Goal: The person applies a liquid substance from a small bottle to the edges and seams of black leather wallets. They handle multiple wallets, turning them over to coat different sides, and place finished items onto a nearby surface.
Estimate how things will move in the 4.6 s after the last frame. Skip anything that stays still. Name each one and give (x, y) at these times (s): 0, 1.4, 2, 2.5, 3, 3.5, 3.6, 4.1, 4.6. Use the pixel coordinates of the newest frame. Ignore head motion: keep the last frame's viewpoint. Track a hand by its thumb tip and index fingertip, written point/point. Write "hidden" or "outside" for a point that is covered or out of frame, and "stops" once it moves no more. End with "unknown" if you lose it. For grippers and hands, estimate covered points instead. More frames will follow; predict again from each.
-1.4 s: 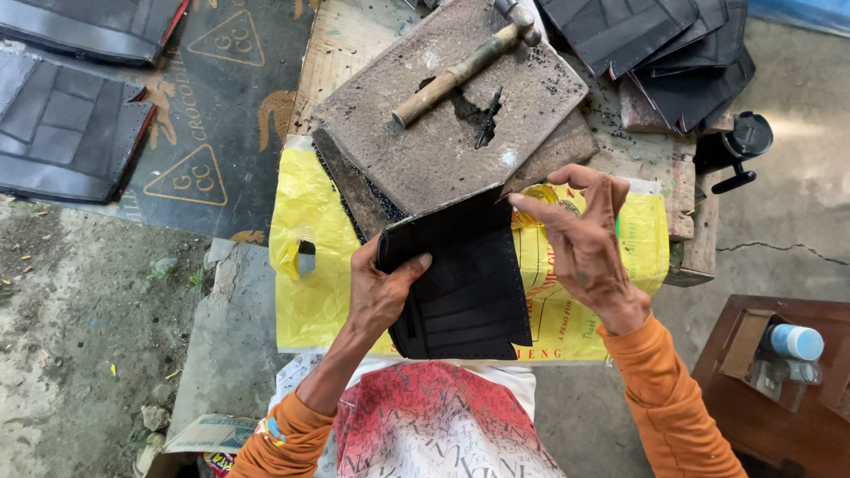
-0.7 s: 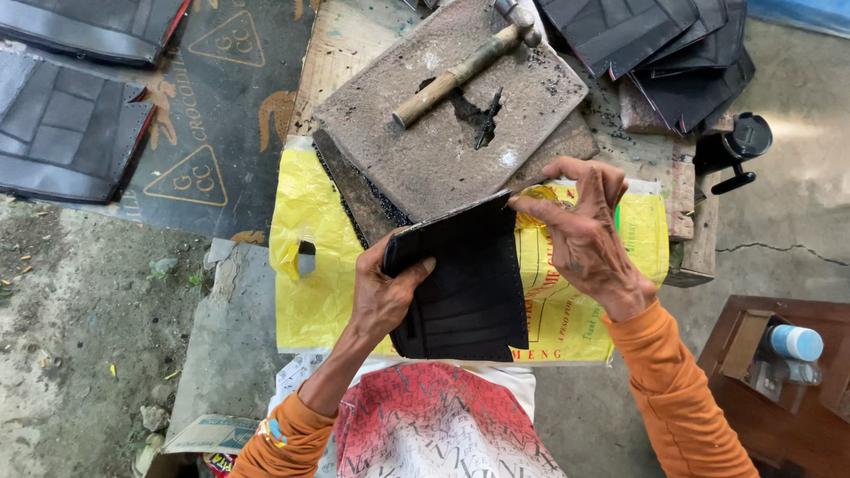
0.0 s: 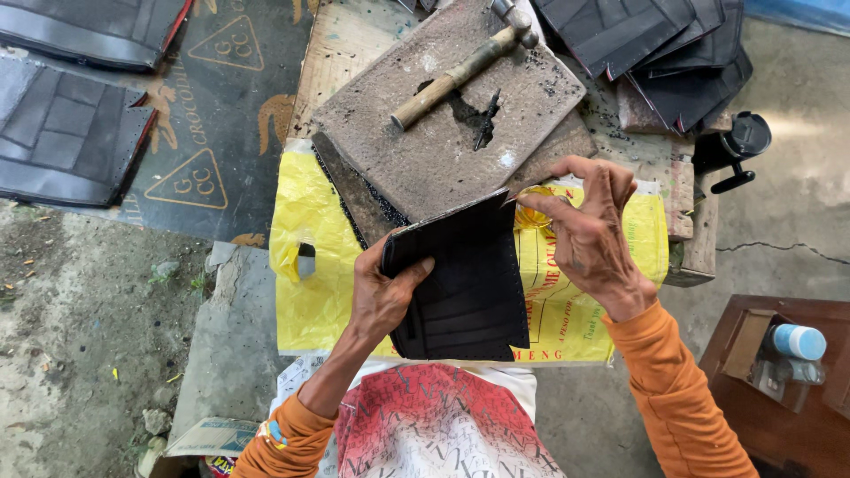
black leather wallet with punched edges: (458, 280) (437, 325) (447, 316) stops
left hand: (431, 260)/(426, 243) (405, 270)/(410, 253) (417, 263)/(418, 242) stops
right hand: (558, 213)/(520, 199) (571, 224)/(535, 214) (562, 226)/(537, 219) (552, 227)/(514, 216) (544, 234)/(513, 223) (533, 244)/(509, 233) (529, 245)/(508, 236) (541, 238)/(521, 231) (533, 249)/(507, 241)

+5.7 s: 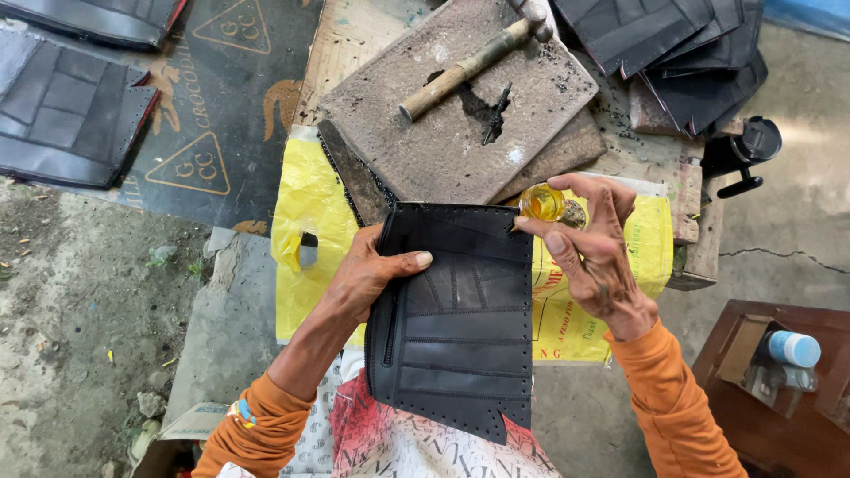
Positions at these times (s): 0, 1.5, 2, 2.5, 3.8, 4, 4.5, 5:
black leather wallet with punched edges: (450, 316) (450, 315) (450, 316) (447, 282) (465, 280) (462, 267) (437, 271) (449, 270)
left hand: (428, 258)/(429, 241) (427, 258)/(428, 241) (427, 259)/(429, 242) (399, 251)/(408, 223) (434, 285)/(438, 255) (430, 279)/(433, 251) (430, 273)/(419, 236) (437, 267)/(430, 233)
right hand: (550, 232)/(524, 220) (535, 244)/(511, 239) (556, 235)/(530, 229) (571, 226)/(551, 213) (539, 234)/(568, 163) (544, 222)/(578, 167) (499, 260)/(565, 200) (514, 226)/(541, 175)

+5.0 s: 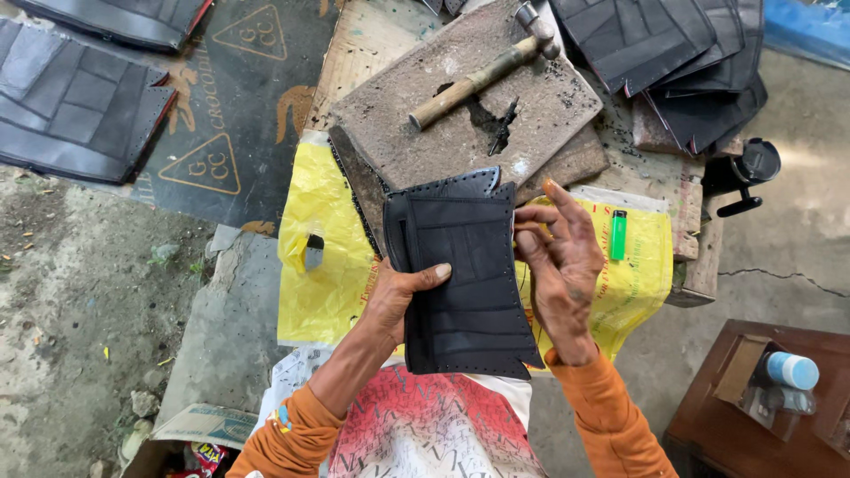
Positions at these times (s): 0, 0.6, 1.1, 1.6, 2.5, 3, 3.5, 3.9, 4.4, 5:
black leather wallet with punched edges: (458, 276) (459, 277) (455, 273) (461, 278) (458, 275) (457, 270) (440, 269) (437, 271) (457, 267) (460, 263)
left hand: (446, 272)/(439, 239) (448, 273)/(437, 237) (444, 267)/(441, 236) (447, 271)/(441, 238) (447, 267)/(443, 235) (445, 264)/(441, 233) (429, 261)/(433, 242) (427, 263)/(431, 246) (444, 257)/(445, 234) (448, 251)/(449, 232)
right hand: (524, 235)/(552, 187) (517, 231)/(525, 193) (520, 231)/(515, 214) (534, 216)/(530, 189) (543, 235)/(516, 215) (544, 243)/(516, 226) (586, 234)/(555, 217) (574, 239)/(543, 223) (565, 251)/(557, 228) (542, 256)/(525, 238)

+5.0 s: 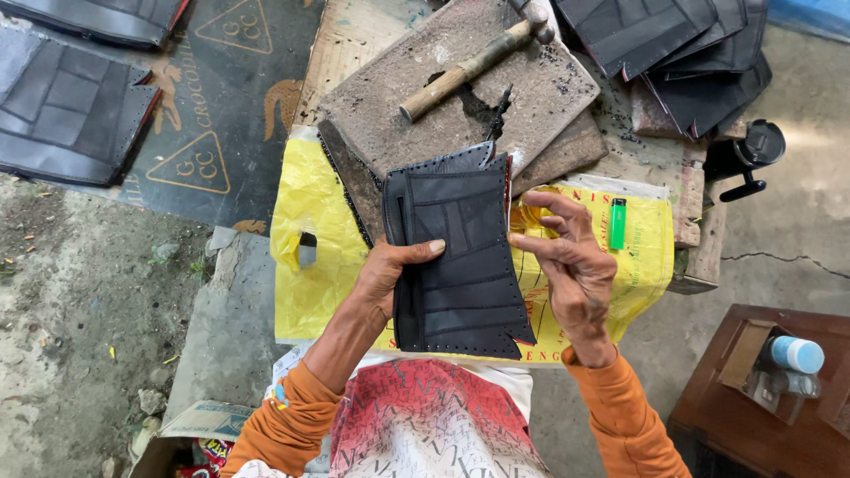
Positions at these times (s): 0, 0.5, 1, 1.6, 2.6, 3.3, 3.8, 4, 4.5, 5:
black leather wallet with punched edges: (453, 258) (445, 245) (432, 233) (424, 215) (419, 212) (443, 255) (456, 257) (456, 259) (442, 244) (440, 243)
left hand: (440, 246)/(442, 226) (430, 235)/(438, 223) (415, 222)/(426, 218) (410, 201)/(421, 199) (399, 205)/(408, 200) (429, 245)/(423, 219) (441, 251)/(426, 218) (441, 250)/(422, 219) (429, 235)/(422, 213) (426, 232)/(417, 212)
right hand: (534, 248)/(516, 230) (524, 260)/(504, 244) (541, 259)/(504, 262) (528, 287)/(502, 242) (532, 282)/(505, 261) (580, 228)/(549, 222) (545, 230)/(531, 181) (539, 231)/(529, 173) (536, 271)/(506, 227) (540, 274)/(503, 234)

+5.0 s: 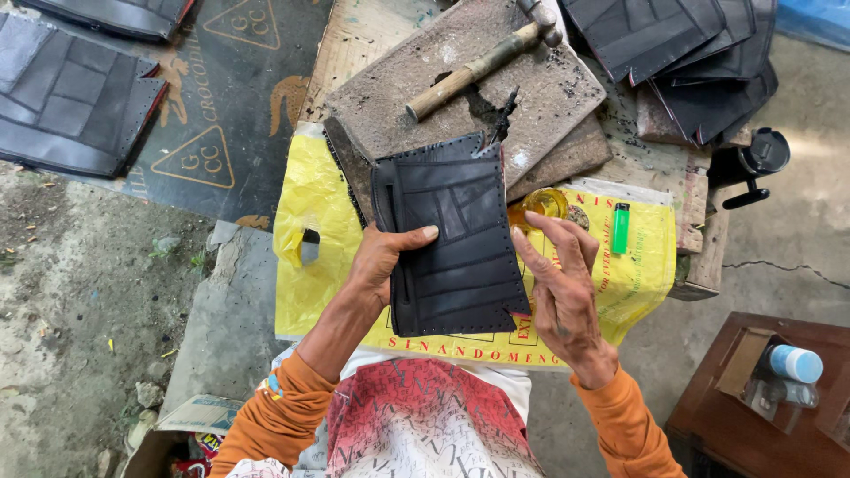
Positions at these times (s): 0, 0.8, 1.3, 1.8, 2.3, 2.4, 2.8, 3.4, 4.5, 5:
black leather wallet with punched edges: (446, 242) (427, 250) (447, 263) (450, 266) (450, 266) (450, 268) (452, 267) (453, 266) (451, 263) (441, 265)
left hand: (433, 231)/(424, 210) (415, 248)/(406, 222) (432, 263)/(418, 241) (437, 265)/(418, 242) (437, 266)/(425, 242) (436, 268)/(423, 242) (439, 267)/(432, 246) (439, 264)/(429, 239) (434, 257)/(401, 230) (415, 260)/(416, 235)
right hand: (546, 275)/(511, 233) (573, 230)/(543, 215) (584, 228)/(560, 212) (565, 228)/(540, 206) (566, 229)/(540, 205) (566, 229)/(541, 205) (568, 228)/(541, 206) (568, 237)/(536, 224) (570, 241)/(529, 242) (578, 237)/(545, 214)

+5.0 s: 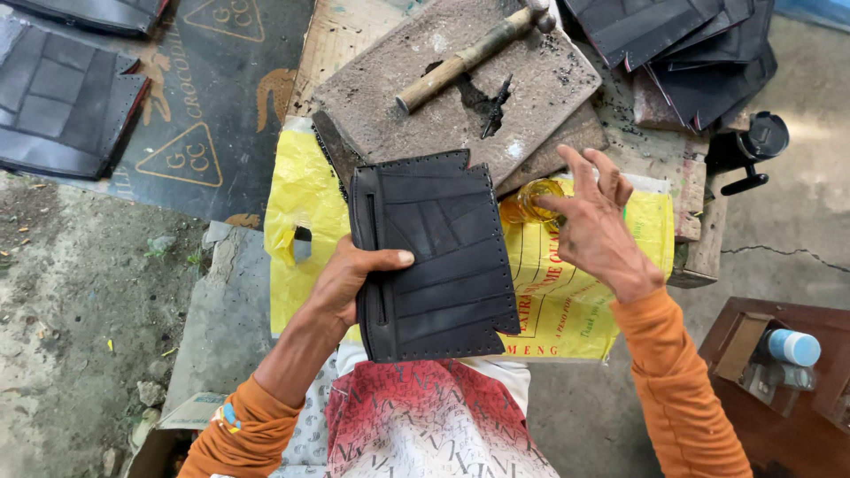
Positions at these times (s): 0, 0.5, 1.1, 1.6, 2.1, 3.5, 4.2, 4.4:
black leather wallet with punched edges: (433, 259) (444, 247) (450, 251) (450, 250) (446, 241) (423, 204) stops
left hand: (406, 255)/(407, 230) (404, 277)/(409, 239) (410, 285)/(403, 235) (410, 284)/(404, 232) (406, 275)/(380, 230) (392, 247)/(376, 198) stops
right hand: (573, 228)/(539, 205) (589, 226)/(558, 224) (563, 228)/(539, 214) (557, 233)/(534, 219) (556, 246)/(530, 237) (552, 248)/(521, 245) (553, 248)/(517, 247) (553, 245)/(514, 242)

